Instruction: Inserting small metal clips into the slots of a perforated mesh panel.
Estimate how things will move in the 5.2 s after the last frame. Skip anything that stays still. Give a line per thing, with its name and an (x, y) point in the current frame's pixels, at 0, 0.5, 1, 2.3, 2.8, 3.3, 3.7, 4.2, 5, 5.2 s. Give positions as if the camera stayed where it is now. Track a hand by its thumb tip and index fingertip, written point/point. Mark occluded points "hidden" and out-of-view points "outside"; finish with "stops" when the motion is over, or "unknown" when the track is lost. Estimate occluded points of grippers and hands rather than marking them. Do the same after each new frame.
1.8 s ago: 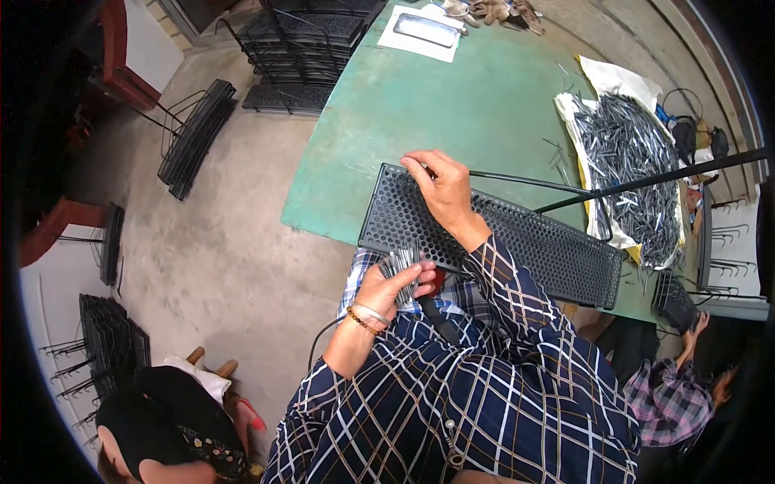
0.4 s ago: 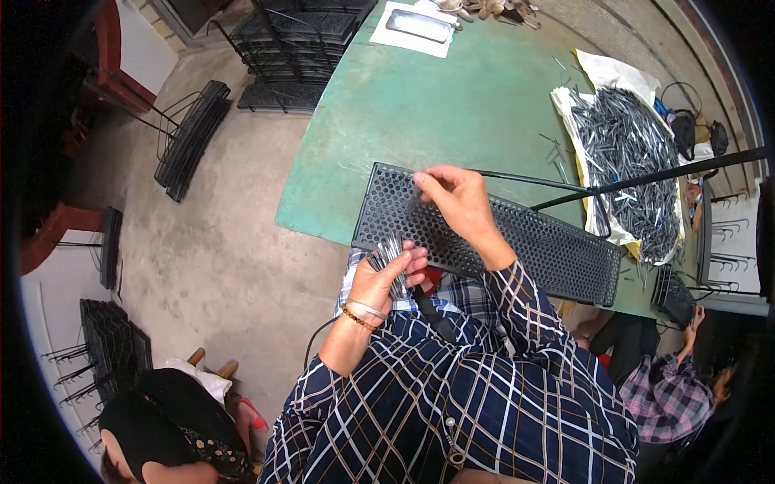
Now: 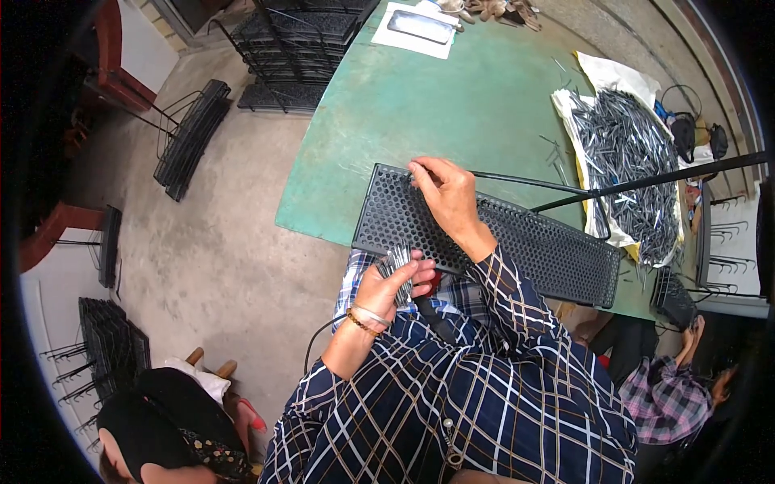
bunch of small metal clips: (397, 269) (399, 270) (407, 276) (411, 275) (412, 276) (413, 278) (415, 280) (413, 281) (418, 278) (416, 275)
small metal clip: hidden hidden hidden hidden hidden hidden hidden hidden (432, 245) (440, 218)
left hand: (414, 263)/(419, 255) (414, 266)/(421, 257) (421, 269)/(430, 262) (426, 268)/(434, 262) (426, 271)/(435, 266) (427, 272)/(437, 266) (427, 274)/(437, 268) (427, 275)/(436, 272) (431, 270)/(441, 267) (430, 267)/(437, 264)
right hand: (416, 169)/(417, 164) (408, 181)/(409, 172) (415, 179)/(417, 173) (434, 179)/(433, 169) (428, 190)/(427, 180) (442, 193)/(442, 185) (450, 192)/(450, 189) (443, 188)/(443, 188) (436, 233)/(434, 236) (447, 205)/(444, 204)

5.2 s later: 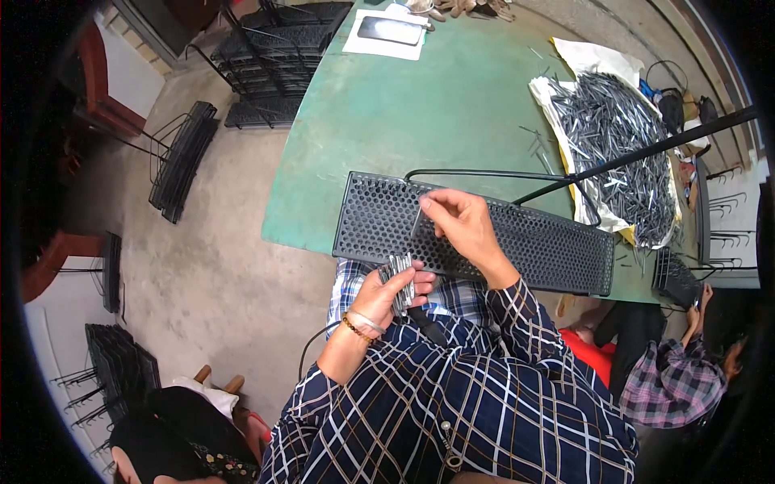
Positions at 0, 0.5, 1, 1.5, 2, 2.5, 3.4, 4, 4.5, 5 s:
bunch of small metal clips: (400, 278) (400, 283) (400, 282) (405, 286) (417, 295) (420, 304) (409, 292) (411, 280) (413, 293) (414, 295)
small metal clip: (418, 219) (418, 181) (418, 183) (419, 185) hidden hidden hidden hidden hidden hidden
left hand: (412, 269)/(421, 265) (410, 273)/(420, 269) (411, 275)/(421, 271) (416, 278)/(428, 276) (430, 288)/(441, 288) (434, 298)/(439, 294) (422, 285)/(433, 279) (424, 280)/(430, 276) (428, 286)/(437, 280) (430, 290)/(437, 282)
right hand: (423, 205)/(421, 205) (422, 186)/(424, 176) (421, 190)/(422, 181) (424, 193)/(423, 184) (423, 193)/(423, 185) (413, 199)/(414, 188) (425, 272)/(424, 267) (434, 259)/(431, 259) (441, 193)/(441, 185) (428, 193)/(431, 185)

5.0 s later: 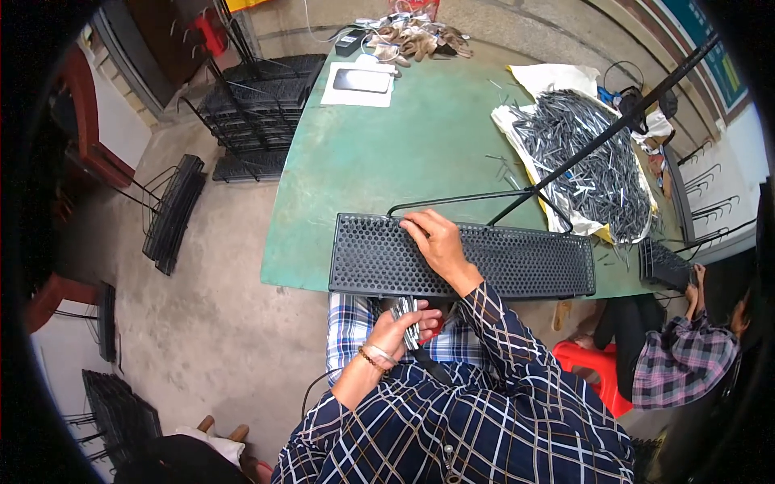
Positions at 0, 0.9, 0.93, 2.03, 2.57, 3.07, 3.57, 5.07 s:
bunch of small metal clips: (407, 319) (411, 317) (412, 318) (406, 304) (411, 313) (412, 315) (415, 316) (423, 319)
left hand: (421, 312)/(427, 305) (425, 311)/(432, 306) (425, 312)/(433, 306) (417, 294)/(423, 295) (423, 304)/(429, 303) (425, 306)/(431, 305) (427, 307)/(434, 306) (436, 309)/(444, 313)
right hand: (408, 225)/(410, 218) (413, 226)/(414, 215) (415, 225)/(417, 213) (440, 253)/(435, 254) (428, 217)/(429, 213) (424, 223)/(427, 217) (421, 230)/(422, 222) (433, 225)/(436, 219)

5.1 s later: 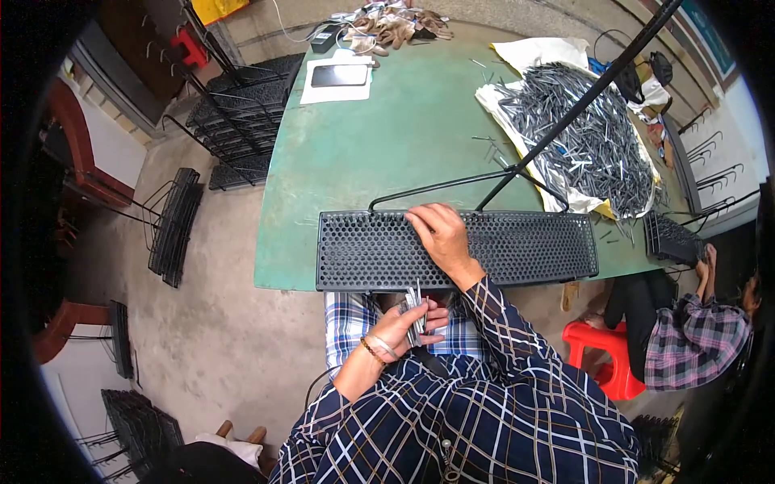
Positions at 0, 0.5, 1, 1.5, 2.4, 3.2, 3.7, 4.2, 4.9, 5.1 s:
bunch of small metal clips: (414, 313) (403, 298) (417, 308) (413, 306) (410, 301) (405, 294) (409, 306) (406, 303) (410, 296) (419, 305)
left hand: (426, 302)/(436, 305) (417, 292)/(426, 288) (430, 301)/(438, 301) (424, 300)/(433, 300) (423, 296)/(431, 292) (416, 287)/(424, 285) (421, 298)/(429, 298) (420, 296)/(428, 296) (422, 289)/(431, 286) (432, 300)/(441, 296)
right hand: (416, 216)/(418, 210) (417, 276)/(417, 273) (440, 209)/(442, 202) (429, 211)/(432, 206) (424, 241)/(425, 235) (424, 245)/(422, 246) (428, 207)/(429, 202) (419, 220)/(424, 215) (434, 242)/(430, 239) (446, 207)/(445, 202)

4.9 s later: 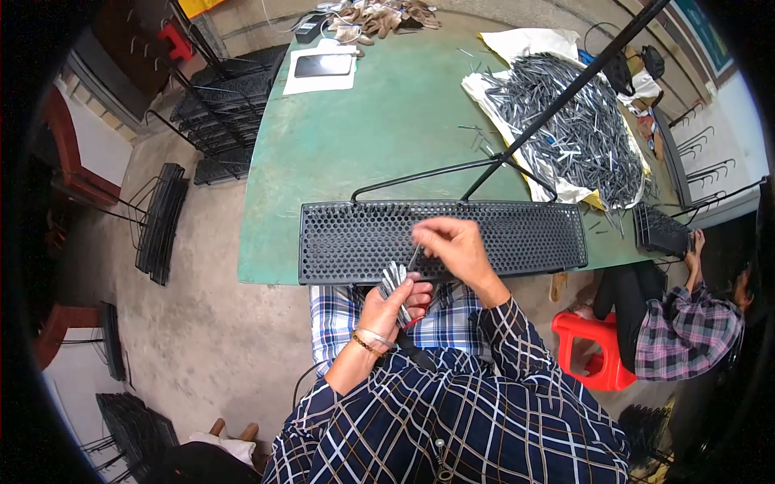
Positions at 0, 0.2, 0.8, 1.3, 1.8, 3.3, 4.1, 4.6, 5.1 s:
bunch of small metal clips: (396, 288) (406, 297) (405, 302) (402, 296) (403, 283) (396, 283) (408, 291) (405, 285) (409, 291)
left hand: (408, 281)/(418, 278) (418, 292)/(427, 289) (416, 295)/(428, 296) (417, 295)/(426, 288) (413, 280)/(424, 276) (405, 277)/(412, 278) (422, 288)/(427, 288) (421, 285)/(427, 285) (424, 290)/(432, 290)
right hand: (420, 233)/(416, 230) (432, 196)/(431, 191) (415, 199)/(416, 192) (418, 205)/(420, 199) (416, 250)/(412, 251) (420, 256)/(414, 253) (431, 200)/(432, 192) (421, 248)/(422, 244) (439, 200)/(441, 190)

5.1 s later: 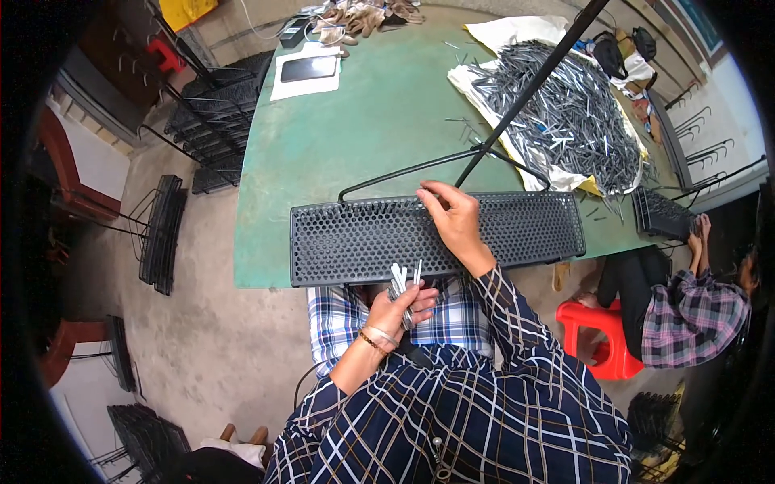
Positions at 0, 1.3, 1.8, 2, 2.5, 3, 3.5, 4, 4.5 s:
bunch of small metal clips: (401, 288) (392, 285) (393, 287) (393, 286) (392, 285) (393, 284) (391, 275) (370, 278) (360, 295)
left hand: (415, 286)/(424, 286) (403, 278)/(416, 279) (407, 283)/(417, 285) (408, 283)/(417, 285) (406, 282)/(417, 285) (406, 283)/(418, 285) (403, 279)/(417, 280) (382, 277)/(394, 279) (367, 296)/(379, 294)
right hand: (424, 195)/(426, 185) (415, 219)/(411, 221) (405, 195)/(405, 191) (404, 199)/(406, 193) (399, 201)/(405, 197) (401, 204)/(409, 199) (393, 263)/(395, 264) (377, 256)/(377, 260) (363, 278)/(363, 278)

